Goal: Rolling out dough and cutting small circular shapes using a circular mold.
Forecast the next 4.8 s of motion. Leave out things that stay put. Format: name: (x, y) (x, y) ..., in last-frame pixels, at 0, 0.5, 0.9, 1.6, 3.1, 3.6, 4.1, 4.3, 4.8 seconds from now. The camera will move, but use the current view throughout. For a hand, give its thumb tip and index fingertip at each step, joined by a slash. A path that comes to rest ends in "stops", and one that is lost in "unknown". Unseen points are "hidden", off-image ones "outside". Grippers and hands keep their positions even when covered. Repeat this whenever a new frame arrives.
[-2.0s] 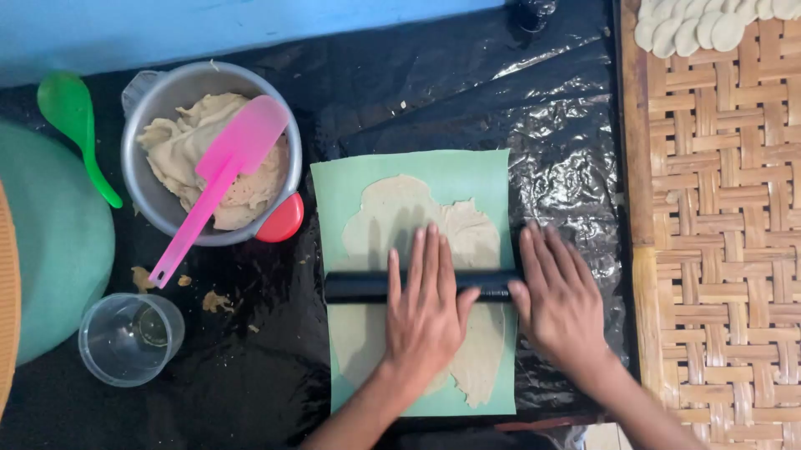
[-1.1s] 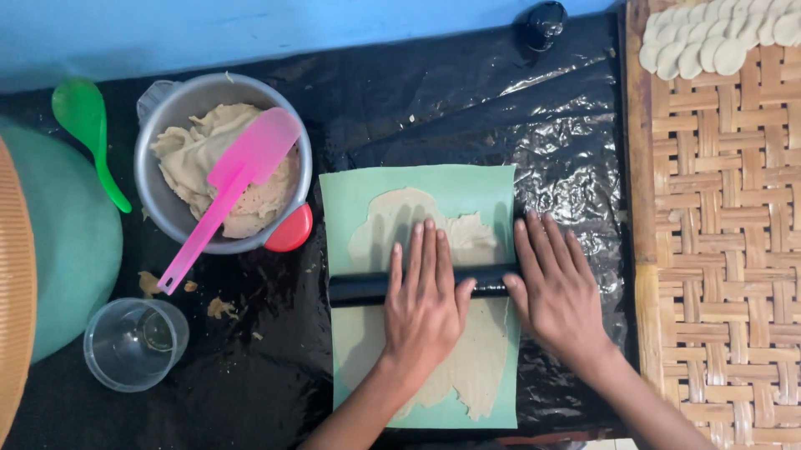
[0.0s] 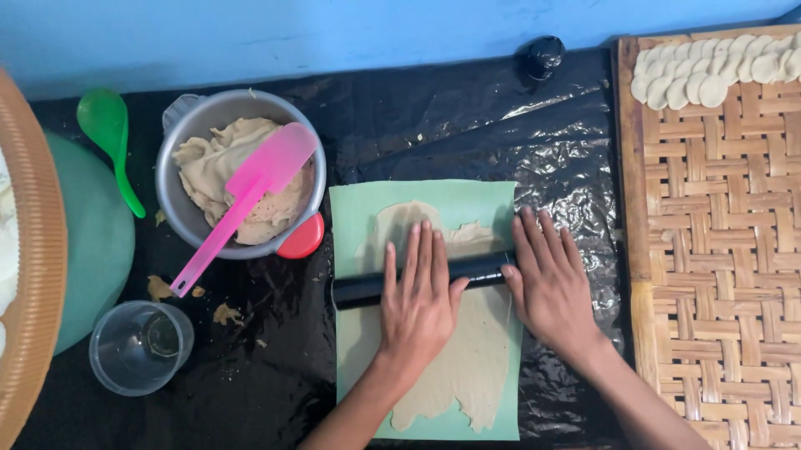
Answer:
black rolling pin: (434, 278) (420, 220) (428, 243) (454, 260) (454, 236) (403, 287) (349, 256) (308, 251) (308, 251)
green mat with rolled dough: (427, 310) (427, 310) (427, 310) (427, 310) (486, 303) (528, 269) (528, 277) (526, 272) (521, 282)
small black round dough cutter: (542, 58) (542, 58) (542, 58) (542, 58) (542, 58) (542, 58) (542, 58) (542, 58) (519, 66)
left hand: (463, 279)/(440, 232) (432, 155)/(385, 110) (442, 258)/(435, 218) (468, 276)/(460, 225) (438, 262)/(419, 212) (410, 299)/(382, 271) (362, 264)/(336, 237) (385, 267)/(366, 239) (413, 184)/(408, 158)
right hand: (509, 264)/(519, 220) (473, 140)/(488, 95) (489, 169)/(497, 168) (517, 273)/(540, 228) (580, 207)/(583, 211) (628, 153)/(635, 142) (622, 170)/(637, 141) (615, 163)/(630, 134) (512, 83)/(528, 37)

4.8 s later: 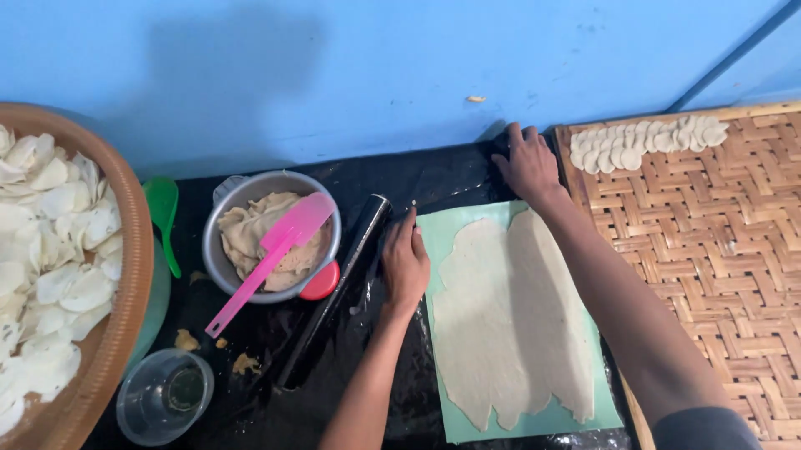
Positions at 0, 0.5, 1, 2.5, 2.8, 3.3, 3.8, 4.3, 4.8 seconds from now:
small black round dough cutter: (511, 140) (478, 254) (455, 269) (475, 249) (521, 242) (501, 240) (499, 241) (549, 244) (533, 238)
left hand: (417, 230)/(413, 208) (419, 213)/(420, 210) (421, 217)/(421, 216) (423, 219)/(423, 216) (424, 219)/(425, 217) (424, 219)/(424, 217) (424, 221)/(425, 218) stops
right hand: (497, 158)/(509, 126) (470, 264)/(496, 247) (444, 279)/(468, 263) (462, 259)/(487, 243) (510, 254)/(520, 226) (493, 253)/(514, 225) (482, 250)/(510, 240) (537, 253)/(566, 237) (515, 246)/(546, 243)

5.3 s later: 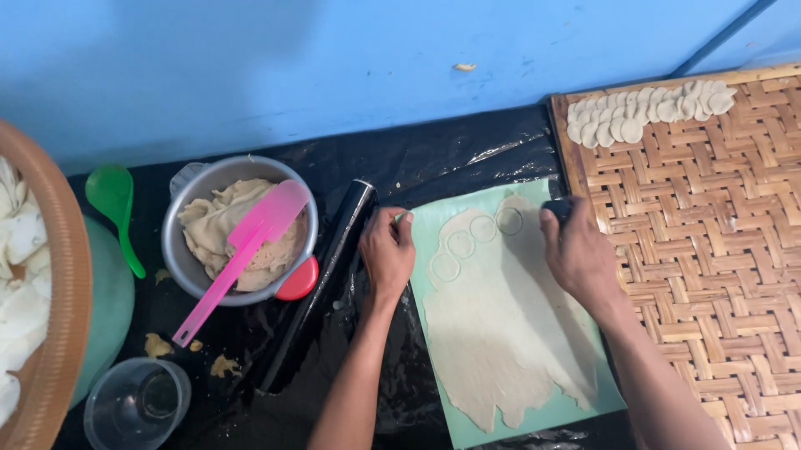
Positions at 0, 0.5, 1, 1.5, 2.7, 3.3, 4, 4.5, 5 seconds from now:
green mat with rolled dough: (507, 310) (490, 292) stops
small black round dough cutter: (558, 211) (466, 273) (442, 275) (430, 280) (453, 260) (481, 247) (476, 238) (515, 239) (504, 238)
left hand: (409, 216)/(403, 217) (387, 202)/(387, 195) (384, 201)/(384, 195) (383, 201)/(383, 196) (385, 202)/(385, 196) stops
right hand: (541, 217)/(565, 209) (459, 287)/(475, 252) (431, 290)/(449, 261) (419, 291)/(443, 265) (442, 269)/(469, 253) (470, 258)/(492, 235) (461, 251)/(487, 234) (501, 245)/(527, 227) (489, 241)/(520, 230)

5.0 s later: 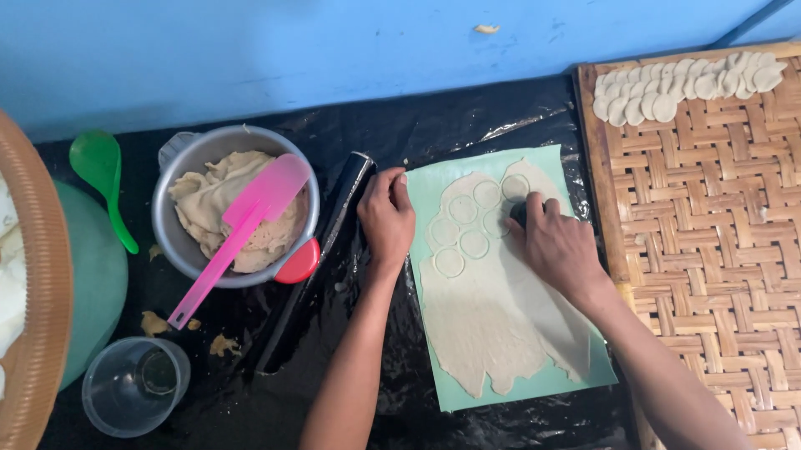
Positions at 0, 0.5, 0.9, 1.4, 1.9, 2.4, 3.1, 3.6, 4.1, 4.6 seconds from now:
green mat with rolled dough: (504, 275) (502, 277) (500, 272) (500, 272) (500, 272) (490, 239) (489, 247) stops
small black round dough cutter: (522, 214) (581, 216) (544, 184) (538, 186) (598, 185) (447, 251) (427, 253) (467, 263) (459, 265) (462, 251)
left hand: (401, 178)/(402, 170) (404, 180)/(404, 177) (401, 179)/(396, 173) (402, 179)/(398, 173) (405, 175)/(402, 177) (390, 152)/(389, 142) stops
right hand: (507, 217)/(539, 206) (566, 217)/(597, 204) (530, 195)/(558, 169) (522, 190)/(553, 181) (590, 186)/(607, 178) (437, 268)/(455, 237) (409, 269)/(435, 247) (457, 275)/(478, 244) (451, 280)/(468, 248) (444, 260)/(473, 245)

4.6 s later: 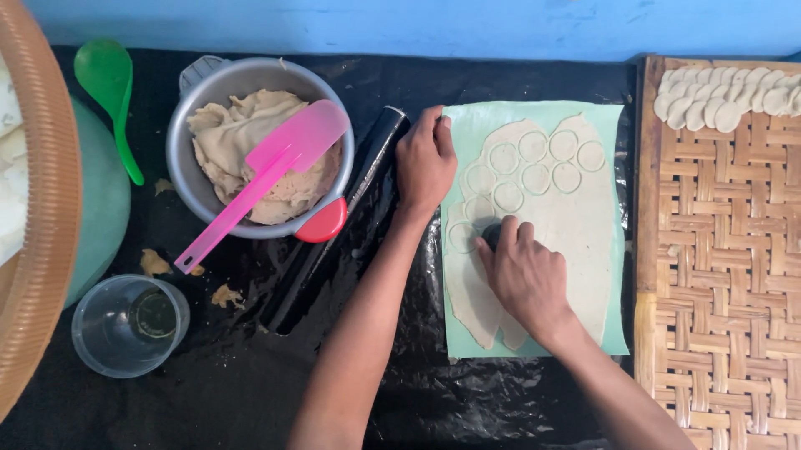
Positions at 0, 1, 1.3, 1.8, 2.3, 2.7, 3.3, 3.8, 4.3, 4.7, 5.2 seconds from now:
small black round dough cutter: (494, 236) (531, 222) (523, 220) (552, 216) (558, 208) (553, 209) (604, 238) (577, 227) (575, 224) (622, 212) (593, 205)
left hand: (445, 118)/(443, 109) (448, 118)/(446, 110) (448, 119)/(447, 111) (450, 120)/(448, 116) (451, 121)/(449, 119) (452, 122)/(450, 127) (440, 135)/(441, 123) (443, 141)/(443, 141) stops
right hand: (474, 243)/(506, 232) (515, 234)/(542, 208) (506, 227)/(539, 224) (532, 224)/(561, 212) (543, 219)/(575, 201) (532, 213)/(565, 211) (591, 239)/(619, 235) (561, 235)/(591, 222) (554, 227)/(587, 224) (603, 218)/(633, 207) (576, 210)/(610, 201)

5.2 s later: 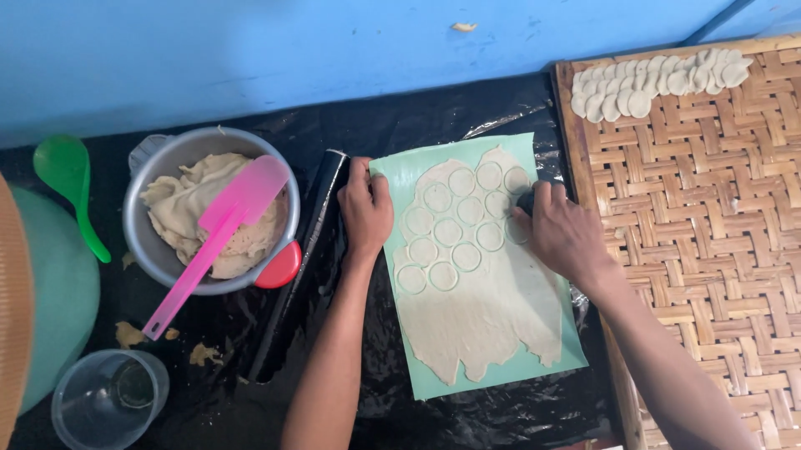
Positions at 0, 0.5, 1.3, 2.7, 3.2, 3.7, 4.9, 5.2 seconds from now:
green mat with rolled dough: (472, 262) (472, 262) (454, 232) (467, 223) stops
small black round dough cutter: (528, 202) (527, 204) (444, 270) (421, 305) (415, 300) (447, 277) (447, 272) (468, 253)
left hand: (378, 173)/(378, 172) (378, 174)/(379, 172) (362, 150)/(356, 139) stops
right hand: (513, 210)/(542, 196) (514, 208)/(541, 199) (435, 284)/(455, 250) (410, 322)/(429, 287) (403, 318)/(421, 287) (434, 293)/(455, 266) (438, 282)/(461, 256) (457, 265)/(480, 238)

